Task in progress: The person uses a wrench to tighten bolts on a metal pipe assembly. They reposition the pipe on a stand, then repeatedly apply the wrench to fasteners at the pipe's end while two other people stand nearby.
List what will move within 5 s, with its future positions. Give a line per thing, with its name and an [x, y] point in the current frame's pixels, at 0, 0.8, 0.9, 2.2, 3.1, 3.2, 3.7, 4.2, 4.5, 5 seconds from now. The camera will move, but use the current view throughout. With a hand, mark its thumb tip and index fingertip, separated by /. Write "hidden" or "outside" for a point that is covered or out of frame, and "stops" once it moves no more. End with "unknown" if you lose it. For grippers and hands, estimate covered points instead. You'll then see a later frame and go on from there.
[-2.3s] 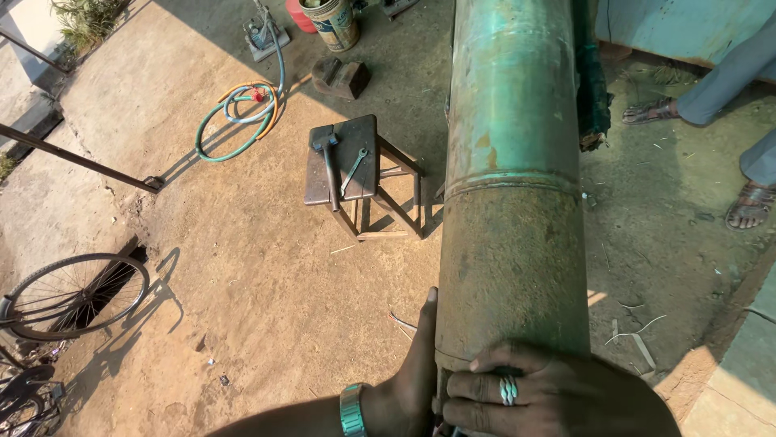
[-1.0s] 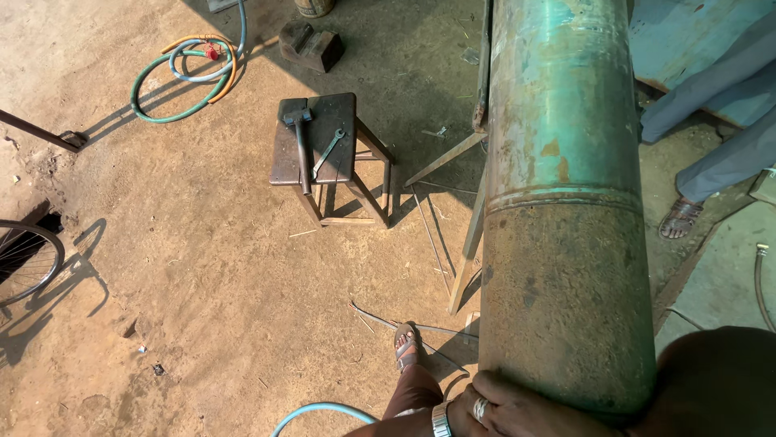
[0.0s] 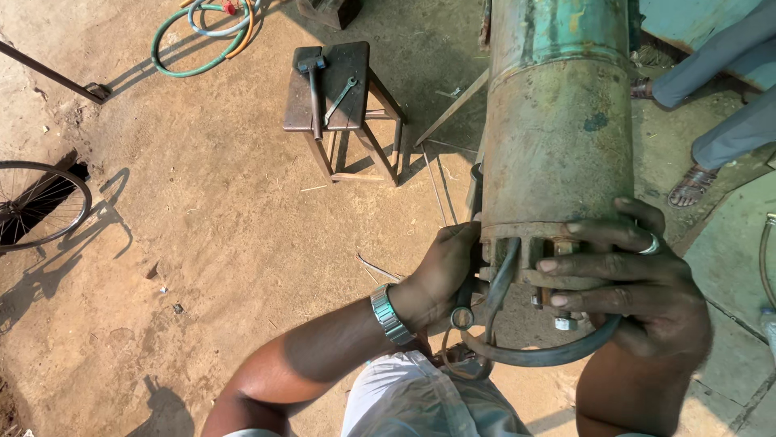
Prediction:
large green metal pipe assembly: [560, 49] [597, 42] [597, 42] [597, 42] outside outside outside outside outside outside
large steel combination wrench: [468, 273] [373, 199] [357, 185] [332, 57] outside outside [395, 67] outside outside outside
left hand: [477, 219]/[508, 242] [388, 197]/[396, 206] [376, 193]/[378, 196] [341, 66]/[358, 82] outside outside/[296, 3] [265, 76]/[271, 61] [315, 56]/outside [319, 55]/outside [305, 48]/outside

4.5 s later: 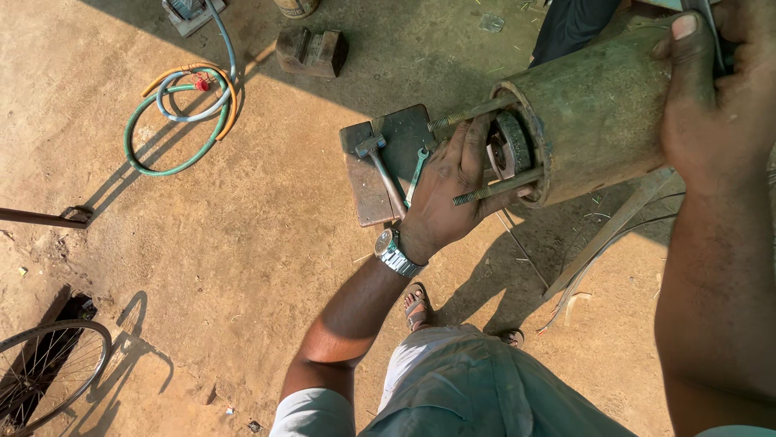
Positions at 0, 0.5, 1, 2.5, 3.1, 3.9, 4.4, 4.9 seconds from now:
large green metal pipe assembly: [618, 103] [611, 105] [597, 111] [568, 118] outside outside outside outside
large steel combination wrench: [706, 22] [696, 19] [704, 44] [684, 43] [637, 269] outside [770, 391] outside
left hand: [521, 197]/[478, 114] [516, 201]/[475, 109] [497, 203]/[472, 117] [492, 203]/[467, 121] [487, 243]/[489, 227] outside outside outside
right hand: [696, 55]/[688, 39] [686, 36]/[688, 6] [679, 56]/[668, 44] [664, 37]/[660, 29] [625, 272]/[627, 265] outside [761, 382]/[747, 376] outside

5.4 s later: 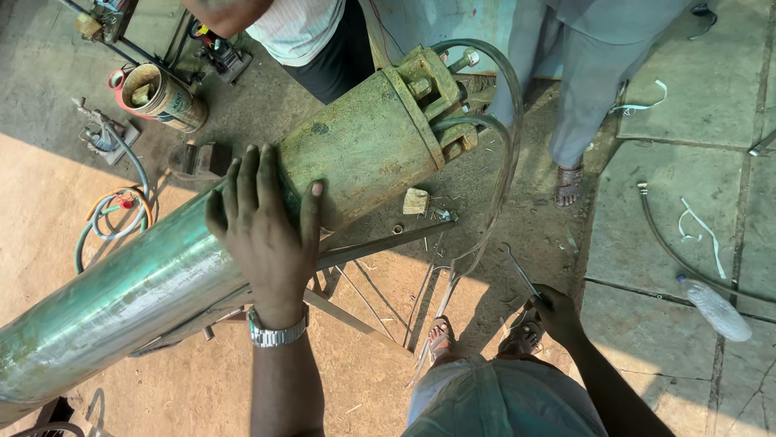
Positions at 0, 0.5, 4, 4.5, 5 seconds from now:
large green metal pipe assembly: [139, 291] [125, 300] [137, 283] [129, 287] [130, 287]
large steel combination wrench: [527, 280] [538, 285] [423, 89] [462, 100] [599, 265]
left hand: [313, 177]/[262, 147] [340, 157]/[281, 127] [504, 125]/[485, 148] [506, 162]/[475, 158] [512, 207]/[499, 155]
right hand: [527, 293]/[523, 279] [538, 283]/[525, 279] outside outside [711, 384]/[671, 342]

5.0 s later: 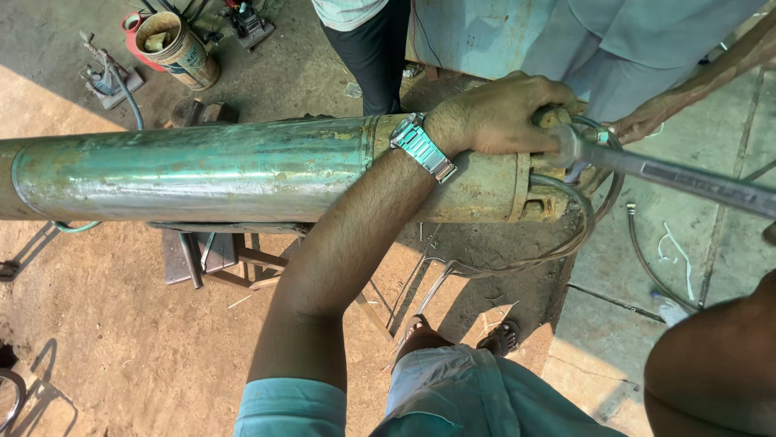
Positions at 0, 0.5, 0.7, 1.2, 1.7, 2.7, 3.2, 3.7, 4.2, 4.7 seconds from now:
large green metal pipe assembly: [200, 174] [204, 168] [200, 166] [211, 162] [187, 161] [310, 189] [314, 197] [311, 195] [312, 191] [301, 183]
large steel combination wrench: [679, 178] [565, 317] [555, 297] [572, 302] [571, 297] [586, 323] [612, 313] [613, 312] [630, 308] [639, 301]
left hand: [576, 152]/[562, 112] [602, 142]/[581, 106] [607, 134]/[586, 98] [546, 246]/[635, 155] [562, 226]/[600, 197] [551, 262]/[549, 234] [558, 268]/[552, 230] [559, 265]/[559, 231] [569, 254]/[579, 228] [575, 253]/[587, 229]
right hand: outside/[734, 245] [592, 395]/[594, 373] [564, 359]/[574, 348] [595, 338]/[596, 329] [592, 344]/[583, 325] [684, 436]/[643, 380] [712, 420]/[662, 382] [703, 382]/[651, 358] [762, 390]/[702, 361] [689, 374]/[685, 357]

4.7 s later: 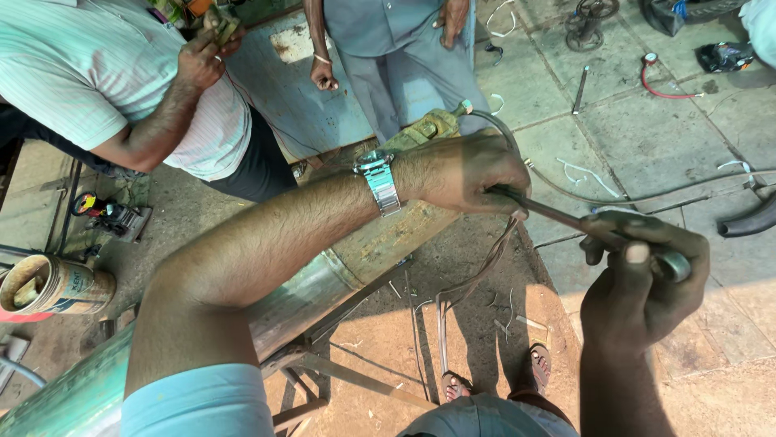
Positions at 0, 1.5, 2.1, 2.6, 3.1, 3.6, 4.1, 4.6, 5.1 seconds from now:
large green metal pipe assembly: [273, 318] [116, 358] [88, 378] [39, 383] [58, 345] [68, 352] [77, 352] [61, 364] [59, 370]
large steel combination wrench: [582, 226] [715, 212] outside [672, 159] [571, 197] [562, 189] [632, 162] [626, 164] [585, 159]
left hand: [518, 223]/[512, 202] [467, 35]/[455, 35] [449, 48]/[440, 49] [455, 39]/[450, 23] [458, 50]/[450, 40] [460, 49]/[447, 27] [464, 49]/[452, 34] [460, 53]/[447, 37] [466, 53]/[453, 35]
right hand: [650, 249]/[638, 241] [696, 207]/[698, 204] outside [670, 216]/[649, 207] [589, 237]/[580, 215] [585, 230]/[581, 190] [678, 191]/[684, 169] [673, 204]/[678, 184] [650, 203]/[652, 185]

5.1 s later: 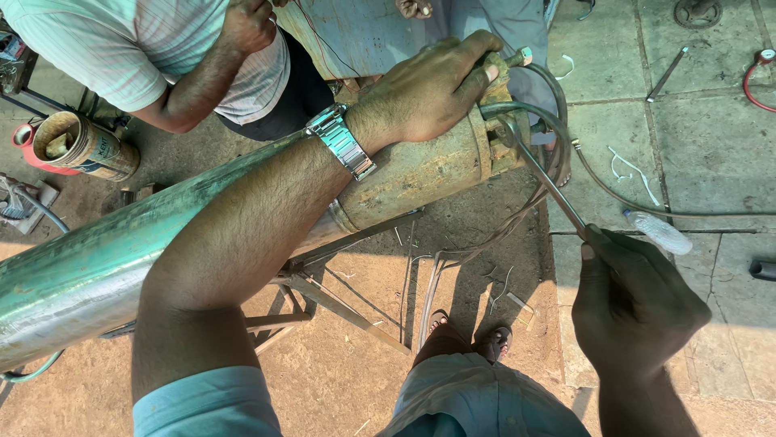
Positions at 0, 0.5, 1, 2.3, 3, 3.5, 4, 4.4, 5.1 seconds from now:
large green metal pipe assembly: [121, 261] [122, 266] [126, 265] [108, 273] [111, 273] [110, 272] [110, 272] [116, 271] [117, 269]
large steel combination wrench: [564, 204] [563, 202] [565, 201] [563, 197] [587, 207] [558, 191] [557, 191] [562, 193] [583, 206]
right hand: [601, 256]/[606, 244] [596, 251]/[598, 238] [600, 251]/[599, 233] [604, 258]/[601, 234] [612, 264]/[612, 239] [604, 265]/[601, 237] [597, 253]/[592, 230] [606, 258]/[601, 233] [622, 260]/[621, 242]

